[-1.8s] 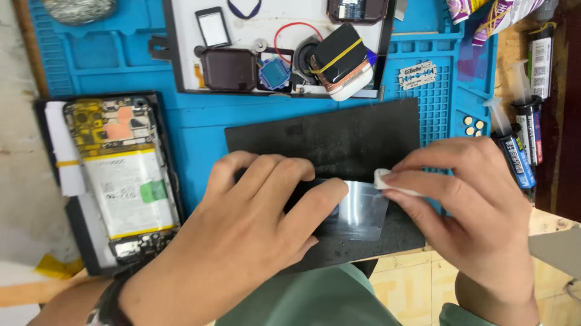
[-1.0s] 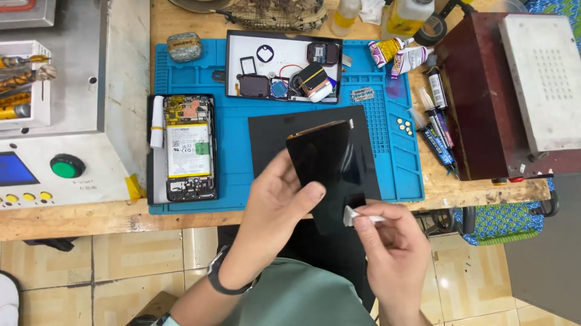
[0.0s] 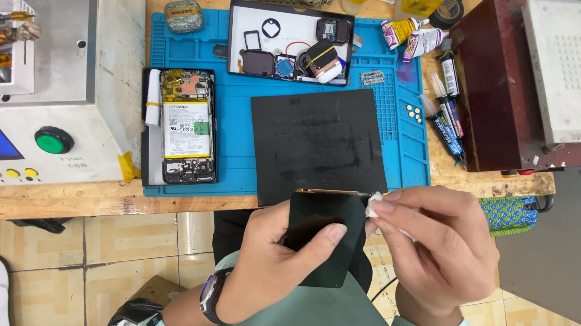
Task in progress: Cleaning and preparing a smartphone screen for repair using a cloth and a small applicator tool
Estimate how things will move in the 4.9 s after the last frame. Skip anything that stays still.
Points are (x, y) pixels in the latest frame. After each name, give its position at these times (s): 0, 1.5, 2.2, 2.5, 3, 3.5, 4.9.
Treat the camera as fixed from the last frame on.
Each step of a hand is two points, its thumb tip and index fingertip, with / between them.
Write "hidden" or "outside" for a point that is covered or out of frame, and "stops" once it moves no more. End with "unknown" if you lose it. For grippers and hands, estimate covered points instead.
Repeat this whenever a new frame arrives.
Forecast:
black smartphone screen panel: (325, 237) (311, 222) (309, 218) (308, 217) (307, 216) (306, 217) (294, 203)
small folded white cloth: (377, 206) (342, 213) (339, 207) (337, 212) (336, 210) (335, 210) (451, 150)
left hand: (337, 228)/(341, 212) (322, 203)/(302, 221) (319, 202)/(306, 220) (316, 200)/(300, 223) (316, 200)/(296, 223) (316, 202)/(297, 222) (302, 182)/(287, 204)
right hand: (379, 209)/(384, 206) (348, 222)/(342, 217) (346, 217)/(339, 211) (345, 223)/(337, 214) (344, 222)/(337, 213) (343, 220)/(335, 213) (447, 137)/(445, 136)

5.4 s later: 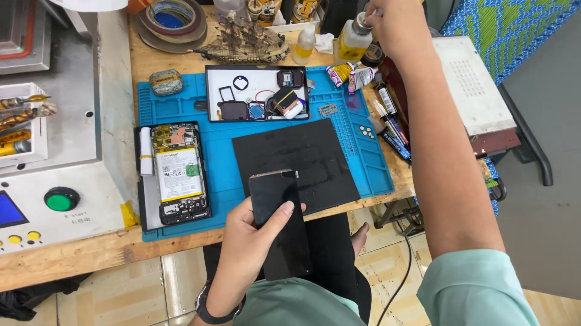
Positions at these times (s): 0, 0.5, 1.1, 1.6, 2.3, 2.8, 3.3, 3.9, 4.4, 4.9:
black smartphone screen panel: (281, 224) (281, 219) (279, 208) (274, 210) (276, 214) (276, 215) (274, 214) stops
small folded white cloth: hidden hidden (300, 194) (294, 197) (294, 189) (295, 198) (292, 209) (291, 211) (292, 224) (296, 222)
left hand: (291, 204)/(298, 203) (290, 200)/(294, 207) (288, 199)/(280, 214) (283, 200)/(283, 204) (286, 204)/(277, 216) (286, 205)/(278, 217) (284, 204)/(281, 213) (282, 203)/(275, 217) stops
right hand: (371, 15)/(372, 19) (368, 58)/(376, 65) (302, 202)/(300, 196) (297, 206)/(294, 197) (297, 199)/(294, 192) (297, 206)/(295, 199) (300, 223)/(292, 213) (296, 223)/(290, 217) (297, 232)/(291, 225) (301, 236)/(295, 227)

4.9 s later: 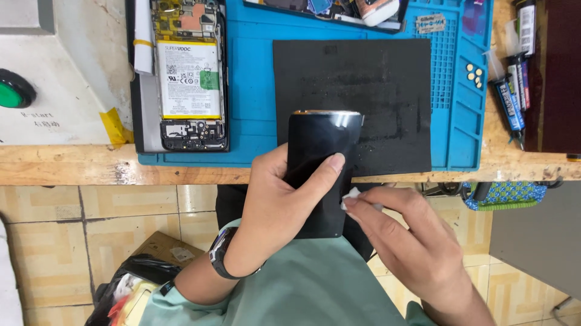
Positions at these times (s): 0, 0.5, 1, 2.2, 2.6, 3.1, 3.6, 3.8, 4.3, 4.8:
black smartphone screen panel: (321, 173) (332, 158) (347, 127) (342, 125) (331, 120) (323, 122) (317, 117) (324, 114) stops
small folded white cloth: (351, 197) (413, 242) (414, 212) (377, 192) (368, 180) (374, 189) (372, 195) (360, 194) (361, 196) (355, 199)
left hand: (337, 158)/(318, 181) (351, 150)/(347, 119) (360, 153)/(357, 134) (352, 155)/(342, 152) (343, 151)/(342, 126) (340, 151)/(336, 141) (321, 143)/(352, 121) (326, 143)/(360, 115) (328, 147)/(367, 115) (326, 151)/(359, 114)
right hand: (354, 218)/(349, 205) (406, 242)/(421, 240) (406, 212)/(425, 204) (377, 199)/(379, 198) (383, 192)/(363, 183) (374, 192)/(375, 191) (367, 194)/(376, 195) (355, 197)/(364, 192) (358, 202)/(366, 198) (356, 205)/(365, 200)

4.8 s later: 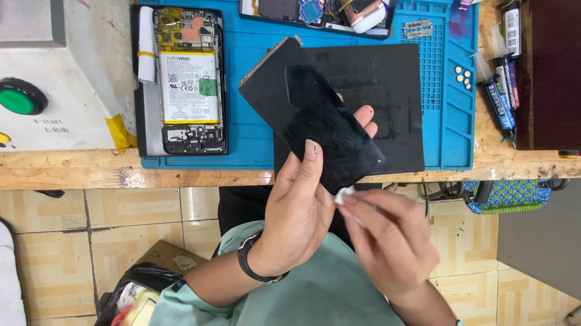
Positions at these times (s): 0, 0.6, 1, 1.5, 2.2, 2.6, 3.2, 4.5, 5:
black smartphone screen panel: (312, 115) (314, 116) (314, 115) (318, 115) (317, 116) (338, 128) (369, 168) (508, 148) (516, 144)
small folded white cloth: (345, 195) (385, 174) (384, 178) (375, 178) (339, 244) (439, 180) (461, 200) outside (570, 132)
black rectangular mat: (348, 110) (348, 110) (348, 110) (348, 110) (348, 110) (348, 110) (348, 110) (356, 120) (347, 124)
left hand: (313, 148)/(345, 113) (321, 155)/(347, 112) (321, 154)/(349, 113) (327, 152)/(359, 115) (327, 156)/(356, 117) (347, 169)/(374, 150) (391, 221)/(421, 185) (347, 205)/(358, 178) (325, 77)/(336, 73)
right hand: (346, 201)/(354, 195) (378, 177)/(386, 177) (374, 184)/(383, 184) (370, 187)/(376, 182) (354, 256)/(349, 243) (456, 185)/(444, 174) (421, 212)/(469, 193) outside outside

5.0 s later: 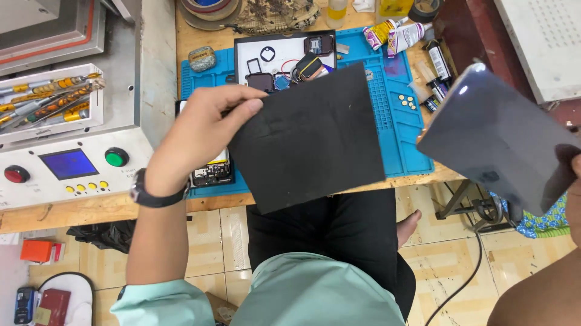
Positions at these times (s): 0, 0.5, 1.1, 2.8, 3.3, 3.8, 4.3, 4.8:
black smartphone screen panel: (499, 143) (326, 153) (315, 149) (310, 154) stops
small folded white cloth: (462, 113) (380, 111) (347, 108) (381, 153) stops
black rectangular mat: (309, 138) (314, 150) (309, 154) stops
left hand: (259, 103)/(271, 102) (284, 101)/(290, 98) (298, 174)/(299, 110) (233, 235)/(224, 240) (441, 325)/(476, 294) (220, 257)/(230, 239) (163, 201)/(149, 186) outside/(171, 3)
right hand: (578, 166)/(571, 151) (362, 139)/(365, 108) (337, 133)/(333, 109) unknown

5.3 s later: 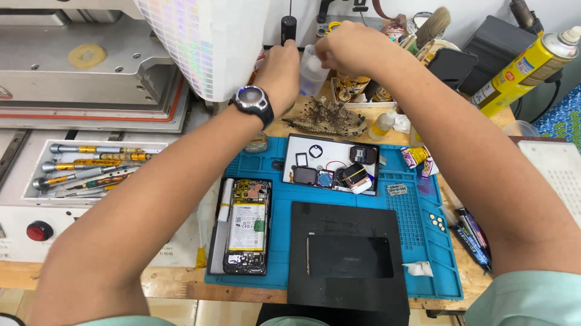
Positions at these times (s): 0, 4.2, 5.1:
left hand: (293, 92)/(294, 61) (424, 272)/(416, 244) (372, 299)/(374, 259)
right hand: (328, 63)/(326, 61) (477, 131)/(479, 135) (476, 128)/(484, 141)

